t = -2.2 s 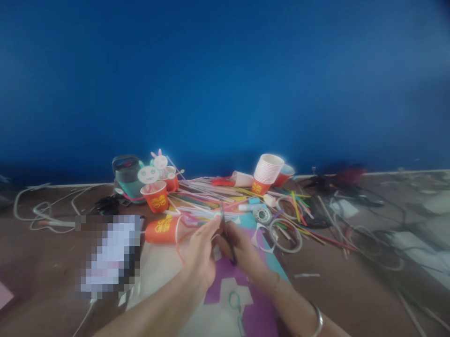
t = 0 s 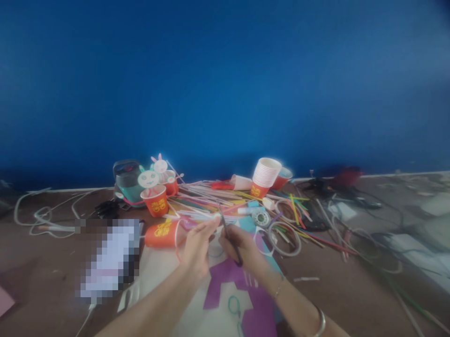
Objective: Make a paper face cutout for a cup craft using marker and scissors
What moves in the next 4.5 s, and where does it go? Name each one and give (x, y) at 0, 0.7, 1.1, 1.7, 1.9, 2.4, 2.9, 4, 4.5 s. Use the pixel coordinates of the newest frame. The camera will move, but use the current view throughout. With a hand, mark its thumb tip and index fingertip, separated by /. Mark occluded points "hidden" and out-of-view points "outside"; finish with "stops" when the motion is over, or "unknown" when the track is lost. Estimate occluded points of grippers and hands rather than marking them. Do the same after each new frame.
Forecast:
dark-handled scissors: (227, 235) (242, 225) (235, 229) (239, 222) (245, 221) (258, 266) (246, 285) (227, 276) (227, 277)
small white paper cutout: (219, 220) (228, 228) (223, 233) hidden hidden hidden hidden hidden hidden
large white paper sheet: (194, 307) (194, 307) (194, 307) (194, 307) (194, 307) (194, 307) (160, 299) (151, 286) (153, 285)
left hand: (221, 218)/(219, 223) (232, 232)/(227, 242) (220, 242)/(224, 242) (226, 274)/(234, 270) (221, 266)/(229, 256) (215, 263)/(218, 261) (216, 261)/(218, 261) (212, 257)/(215, 260) (212, 256)/(216, 260)
right hand: (219, 238)/(228, 244) (231, 227)/(237, 223) (232, 239)/(232, 231) (245, 232)/(239, 219) (244, 227)/(241, 219) (245, 279)/(262, 284) (230, 291)/(244, 303) (214, 261)/(217, 285) (212, 262)/(215, 283)

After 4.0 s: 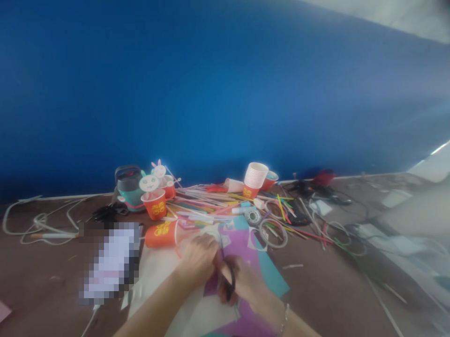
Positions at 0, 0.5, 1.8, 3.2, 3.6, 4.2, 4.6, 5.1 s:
dark-handled scissors: (225, 267) (225, 267) (229, 258) (229, 230) (233, 231) (216, 238) stops
white paper face cutout with green outline: (212, 235) (212, 235) (212, 233) (211, 229) (212, 224) (204, 217) stops
large white paper sheet: (164, 271) (164, 271) (164, 269) (163, 272) (192, 292) stops
left hand: (211, 253)/(214, 256) (211, 252)/(214, 256) (210, 253)/(214, 254) (213, 243)/(216, 235) (210, 227)/(208, 234) (204, 222)/(201, 228) stops
right hand: (213, 254)/(216, 276) (212, 254)/(215, 275) (217, 252)/(221, 268) (226, 238)/(224, 232) (221, 230)/(224, 229) (202, 239)/(205, 237) (202, 243)/(208, 241) (205, 240)/(209, 241)

